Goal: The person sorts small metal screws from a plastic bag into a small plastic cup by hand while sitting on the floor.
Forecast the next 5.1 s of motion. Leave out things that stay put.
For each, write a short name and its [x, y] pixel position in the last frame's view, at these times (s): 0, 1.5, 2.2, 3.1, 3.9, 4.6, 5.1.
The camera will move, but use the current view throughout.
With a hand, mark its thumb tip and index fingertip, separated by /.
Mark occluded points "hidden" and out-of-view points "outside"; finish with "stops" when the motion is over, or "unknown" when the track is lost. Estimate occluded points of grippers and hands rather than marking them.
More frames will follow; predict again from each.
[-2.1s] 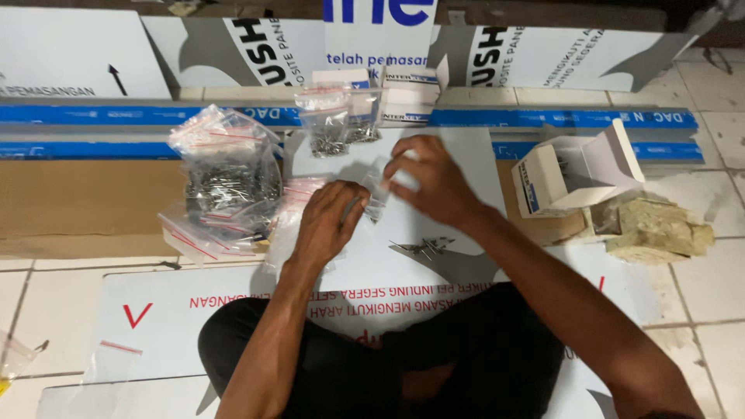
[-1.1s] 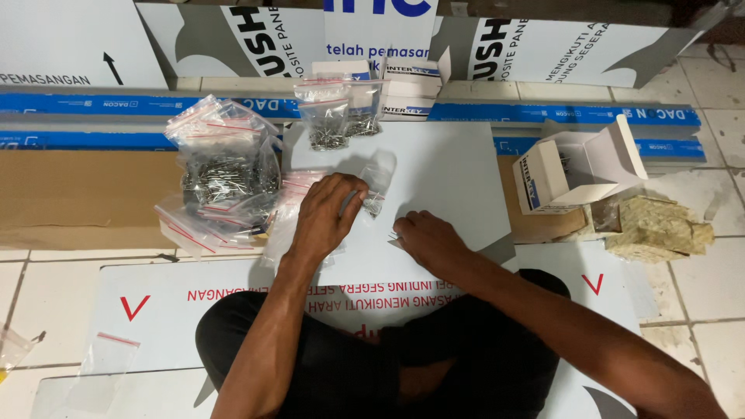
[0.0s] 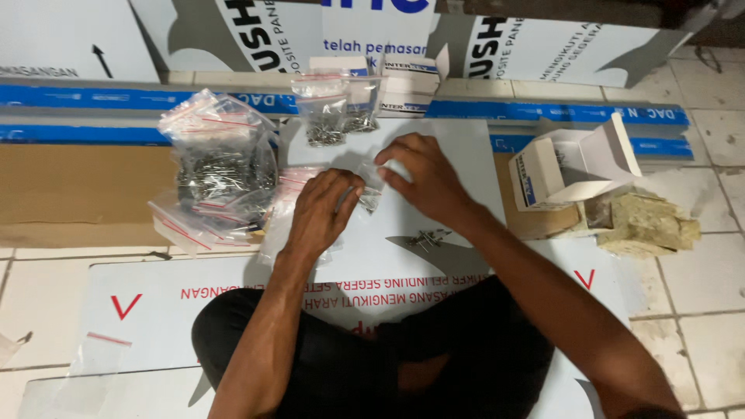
small clear zip bag of screws: [369, 189] [375, 180] [365, 191] [380, 162] [354, 141] stops
left hand: [360, 189]/[363, 187] [364, 190]/[366, 188] [358, 187]/[361, 185] [374, 138]/[376, 130] [315, 108]/[320, 107] [335, 107]/[339, 101] [335, 111]/[339, 108]
right hand: [382, 174]/[381, 164] [435, 196]/[435, 191] [378, 187]/[375, 172] [424, 136]/[410, 121] [374, 148]/[369, 124] [365, 159]/[360, 135] [378, 113]/[375, 101]

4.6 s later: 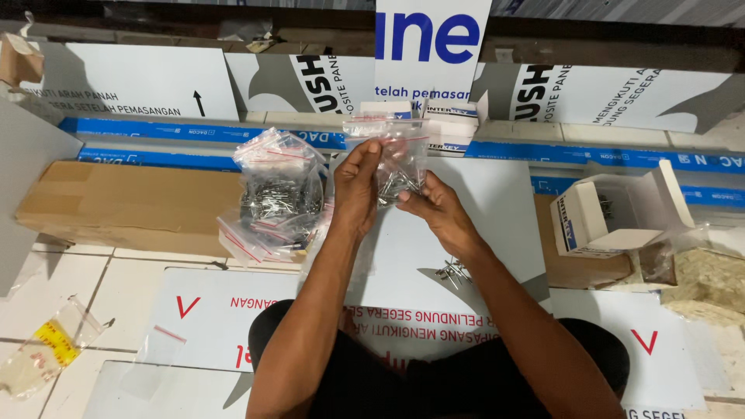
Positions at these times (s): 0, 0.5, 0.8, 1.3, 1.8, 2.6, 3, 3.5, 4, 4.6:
small clear zip bag of screws: [398, 172] [396, 173] [396, 169] [394, 162] [405, 170] [373, 155] [367, 162] stops
left hand: [376, 146]/[380, 141] [376, 149]/[380, 147] [393, 152]/[391, 142] [385, 141]/[388, 135] [396, 150]/[402, 146] [371, 146]/[374, 137] [355, 152]/[362, 146] [352, 163]/[364, 145] [364, 240]/[348, 220] [361, 247]/[350, 237]
right hand: [399, 192]/[398, 171] [414, 152]/[412, 142] [411, 152]/[410, 148] [417, 142]/[410, 141] [432, 150]/[424, 150] [522, 200]/[515, 192] [562, 257]/[553, 247] [562, 279]/[549, 275] [575, 277]/[568, 270] [589, 270]/[583, 266]

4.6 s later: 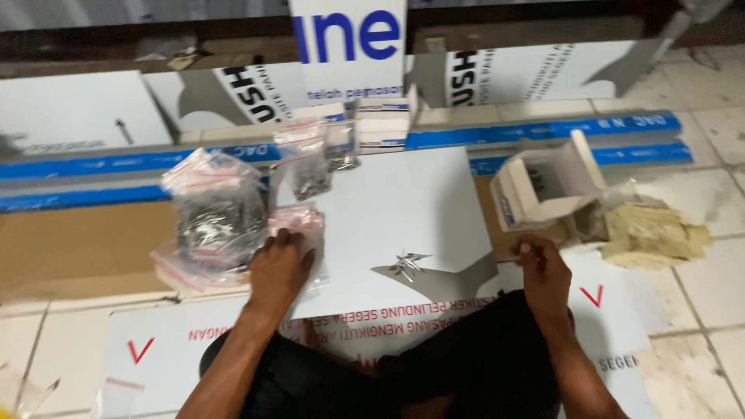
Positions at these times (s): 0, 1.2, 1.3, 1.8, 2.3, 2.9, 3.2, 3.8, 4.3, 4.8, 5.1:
open white cardboard screw box: [545, 186] [494, 196] [479, 197] [444, 218] [416, 224] [402, 228] [399, 229] [391, 233] [390, 234] [392, 230] [397, 226]
heap of small metal screws: [537, 182] [486, 193] [474, 200] hidden hidden hidden hidden hidden hidden [391, 266] [389, 262]
left hand: [312, 255]/[300, 247] [454, 249]/[472, 199] [455, 244]/[466, 203] [441, 282]/[435, 243] [438, 287]/[423, 253] [415, 284]/[412, 254] [394, 273]/[385, 250] [409, 283]/[378, 239] [411, 280]/[383, 241] [401, 273]/[367, 238] [408, 269]/[368, 233]
right hand: [527, 243]/[523, 239] [479, 248]/[538, 188] [478, 244]/[523, 181] [471, 254]/[449, 187] [460, 252]/[414, 197] [443, 248]/[391, 198] [440, 252]/[389, 198] [429, 250]/[378, 201] [431, 251]/[381, 202] [433, 247]/[382, 199] [438, 243]/[387, 195]

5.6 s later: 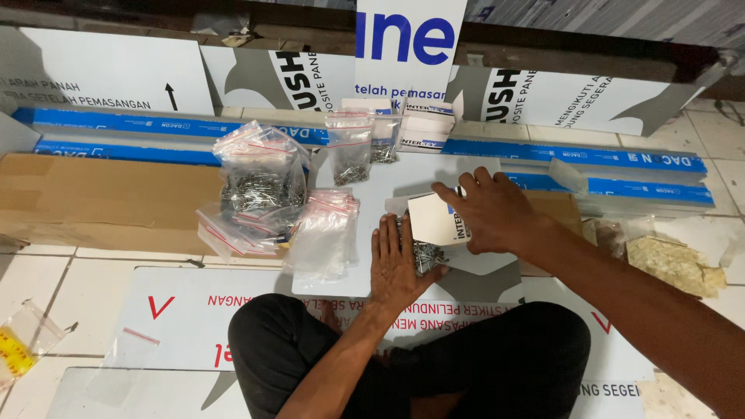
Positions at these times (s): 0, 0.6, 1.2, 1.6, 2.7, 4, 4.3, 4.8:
open white cardboard screw box: [441, 216] [454, 211] [480, 213] [467, 213] [460, 215] [513, 191] [512, 204] [521, 220]
heap of small metal screws: [425, 253] [424, 240] [424, 232] [428, 239] [424, 240] [427, 231] [417, 234] [417, 234]
left hand: [450, 273]/[406, 217] [446, 270]/[414, 221] [447, 267]/[413, 215] [450, 271]/[416, 213] [443, 267]/[419, 226] [439, 260]/[421, 224] [457, 258]/[445, 216] [473, 257]/[487, 245]
right hand: [476, 239]/[436, 185] [485, 241]/[453, 179] [509, 248]/[486, 181] [503, 240]/[467, 179] [502, 234]/[453, 183] [543, 242]/[549, 157] [538, 259]/[551, 176] [525, 248]/[563, 196]

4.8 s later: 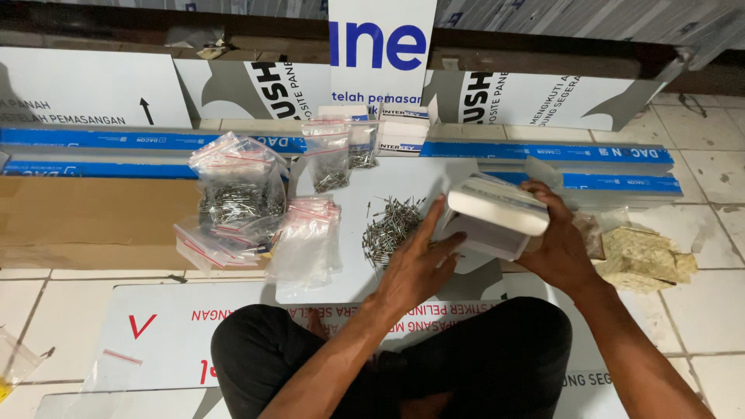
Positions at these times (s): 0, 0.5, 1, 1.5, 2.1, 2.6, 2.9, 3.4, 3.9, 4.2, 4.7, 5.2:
open white cardboard screw box: [495, 218] [462, 207] [421, 214] [414, 219] [582, 179] [556, 196] stops
empty small clear zip bag: hidden hidden hidden hidden hidden hidden hidden hidden [311, 237] [305, 241] [341, 240] [350, 259]
left hand: [451, 257]/[463, 244] [431, 256]/[444, 237] [432, 267]/[424, 235] [410, 272]/[416, 245] [355, 237]/[365, 228] [320, 249]/[313, 228] [326, 239]/[306, 216] [317, 252]/[315, 223] [323, 245]/[312, 235] [301, 237]/[302, 238] [358, 246]/[359, 236] [367, 270]/[362, 268]
right hand: [501, 245]/[532, 193] [492, 236]/[497, 189] [440, 218]/[384, 202] [447, 208]/[404, 197] [546, 210]/[610, 191] [517, 230]/[602, 221] [541, 261]/[598, 246] [534, 265]/[564, 245] [531, 266]/[558, 243] [530, 267]/[551, 245] [397, 257]/[392, 242] [367, 266]/[365, 266]

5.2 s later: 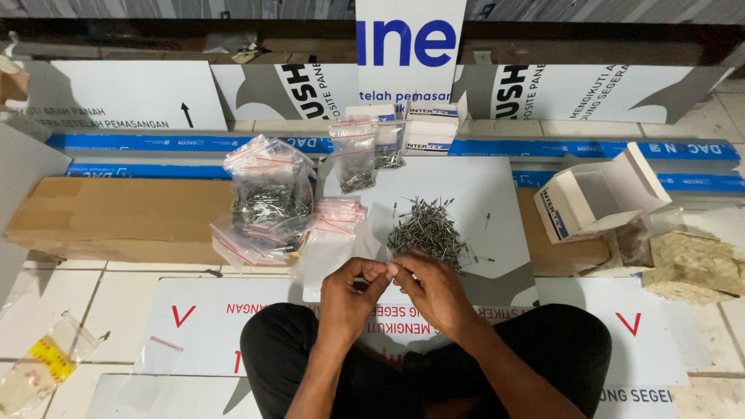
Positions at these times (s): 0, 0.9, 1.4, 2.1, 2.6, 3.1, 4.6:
empty small clear zip bag: [375, 262] [384, 276] [394, 279] [379, 235] [381, 236] [387, 233] [380, 231]
left hand: [392, 273]/[387, 270] [413, 307]/[381, 245] [409, 297]/[398, 258] [401, 246]/[385, 221] [403, 250]/[390, 226] [407, 248]/[389, 218] [403, 242]/[379, 214]
right hand: [392, 269]/[390, 269] [413, 283]/[398, 293] [406, 278]/[404, 277] [462, 205]/[451, 197] [436, 234]/[431, 228] [443, 219]/[448, 221] [387, 223]/[389, 215]

